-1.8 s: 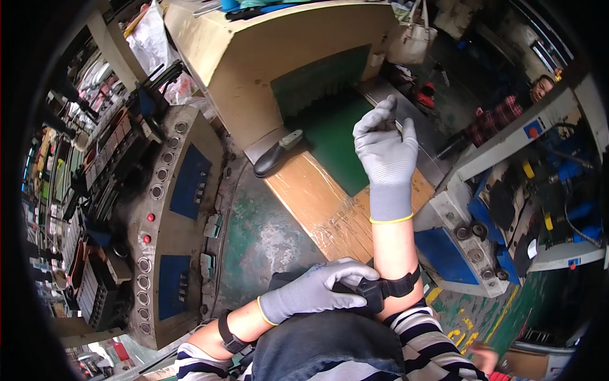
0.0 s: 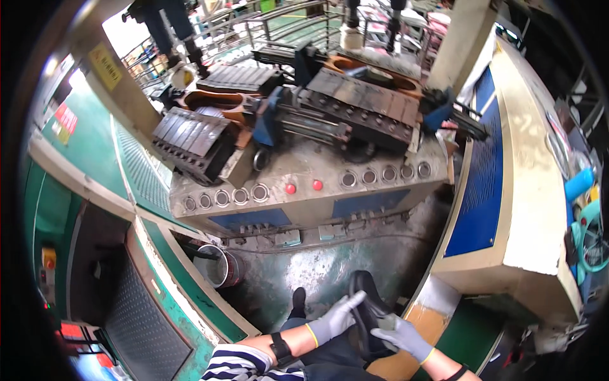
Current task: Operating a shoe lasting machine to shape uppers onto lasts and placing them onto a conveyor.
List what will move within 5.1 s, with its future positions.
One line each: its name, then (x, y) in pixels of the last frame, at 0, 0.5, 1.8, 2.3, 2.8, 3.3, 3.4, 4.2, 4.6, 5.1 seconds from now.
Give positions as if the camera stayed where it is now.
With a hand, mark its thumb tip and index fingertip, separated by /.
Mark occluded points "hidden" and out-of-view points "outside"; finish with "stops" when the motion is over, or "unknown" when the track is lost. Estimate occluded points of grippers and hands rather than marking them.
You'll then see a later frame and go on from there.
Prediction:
black shoe on green last: (371, 312) (236, 232) (211, 101) (209, 108) (206, 107) stops
left hand: (360, 293)/(368, 296) (220, 226)/(237, 213) (194, 259)/(202, 255) (194, 259)/(204, 258) (196, 255)/(205, 252) (157, 239)/(163, 234) (151, 221)/(157, 218) (189, 285)/(184, 273) (201, 289)/(196, 279) (200, 289)/(198, 282)
right hand: (373, 333)/(385, 320) (252, 286)/(276, 233) (217, 101)/(222, 95) (224, 118)/(227, 102) (222, 117)/(224, 104) (208, 110)/(219, 115) (191, 112)/(202, 115) (241, 237)/(245, 237) (277, 265)/(275, 268) (275, 241)/(273, 246)

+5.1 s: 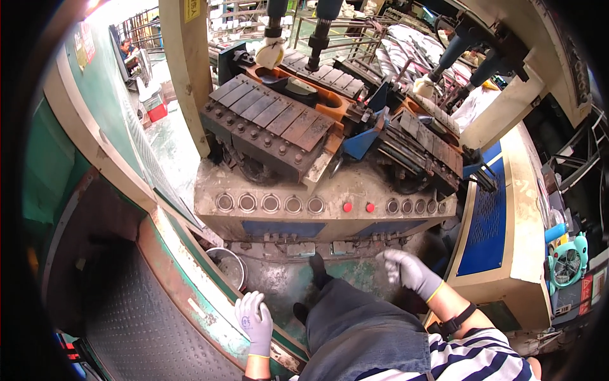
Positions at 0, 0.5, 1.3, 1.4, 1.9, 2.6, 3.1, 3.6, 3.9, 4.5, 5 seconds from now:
black shoe on green last: hidden hidden (418, 123) (418, 124) (431, 116) (316, 216) (110, 301) hidden hidden hidden hidden
left hand: (264, 305)/(262, 298) (265, 305)/(259, 295) (280, 313)/(277, 311) (283, 317)/(279, 315) (338, 263)/(337, 257) (307, 238)/(313, 209) (97, 319)/(99, 306) unknown
right hand: (388, 254)/(379, 258) (475, 150)/(467, 153) (428, 138)/(427, 123) (427, 138)/(428, 124) (444, 130)/(448, 117) (390, 244)/(387, 192) (366, 345)/(352, 323) (379, 361)/(378, 348) (402, 370)/(400, 368) outside outside

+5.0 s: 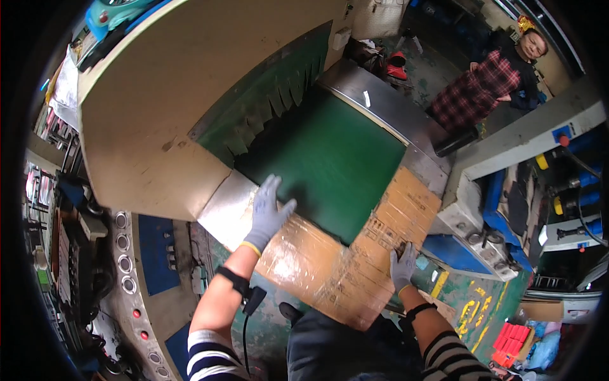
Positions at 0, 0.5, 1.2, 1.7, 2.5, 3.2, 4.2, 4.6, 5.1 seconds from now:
black shoe on green last: hidden hidden (309, 249) (191, 360) hidden (55, 254) (47, 262) stops
left hand: (292, 203)/(277, 179) (279, 130)/(260, 113) (305, 279)/(288, 247) (207, 377)/(188, 349) (176, 365)/(173, 361) (213, 369)/(215, 366) outside outside outside
right hand: (392, 255)/(411, 245) (393, 253)/(410, 246) (388, 246)/(390, 228) (209, 360)/(197, 331) (43, 234)/(44, 222) (64, 238)/(60, 231) (41, 235)/(39, 224) (139, 333)/(147, 331) (205, 305)/(210, 306)

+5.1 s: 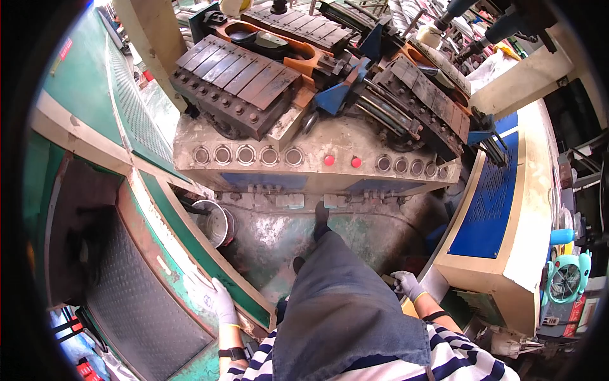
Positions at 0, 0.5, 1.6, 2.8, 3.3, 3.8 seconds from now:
black shoe on green last: (260, 42) (260, 42) (251, 39) (132, 190) (124, 296) (105, 279)
left hand: (213, 281)/(190, 271) (209, 274)/(183, 263) (186, 251)/(157, 242) (175, 240)/(173, 229) (124, 303)/(124, 281) (110, 282)/(104, 287)
right hand: (394, 274)/(390, 275) (360, 238)/(354, 240) (267, 57)/(276, 41) (203, 190)/(192, 147) (244, 278)/(227, 267) (380, 296)/(381, 287)

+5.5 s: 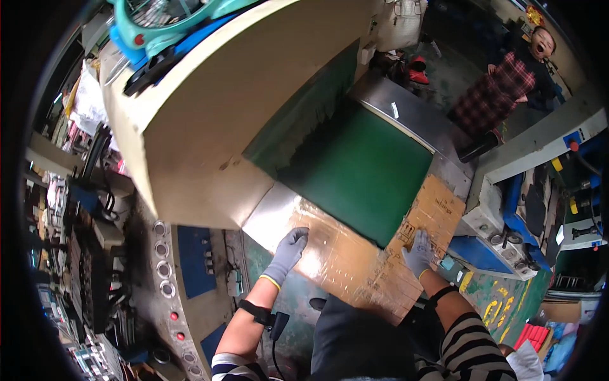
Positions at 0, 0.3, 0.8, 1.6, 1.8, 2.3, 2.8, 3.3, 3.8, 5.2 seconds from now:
black shoe on green last: hidden hidden hidden (291, 321) (253, 360) outside (128, 379) (128, 378) (136, 373) outside
left hand: (304, 238)/(305, 231) (310, 171)/(298, 157) (323, 135)/(317, 146) (293, 340)/(281, 314) (259, 373)/(245, 349) outside outside outside outside outside
right hand: (405, 252)/(421, 234) (402, 268)/(424, 241) (401, 271)/(426, 243) (311, 317)/(292, 301) (260, 358)/(244, 345) outside/(137, 373) (119, 378)/(117, 369) (122, 379)/(120, 372) (138, 369)/(129, 363) (216, 347)/(220, 340)

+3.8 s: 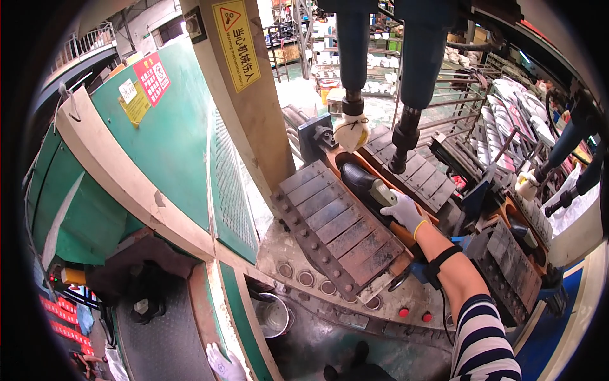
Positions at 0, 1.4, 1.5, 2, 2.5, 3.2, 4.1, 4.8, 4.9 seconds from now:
black shoe on green last: (521, 233) (521, 233) (521, 233) (521, 233) (521, 233) (518, 231) (537, 232) (276, 375) (244, 371)
left hand: (228, 353)/(213, 344) (229, 347)/(214, 337) (230, 347)/(214, 337) (232, 346)/(215, 335) (225, 340)/(211, 332) (266, 372)/(250, 359) (250, 371)/(237, 363) outside/(279, 364) (221, 374)/(238, 357)
right hand: (383, 212)/(391, 192) outside outside outside outside (526, 248)/(535, 235) (544, 252)/(554, 235) outside outside

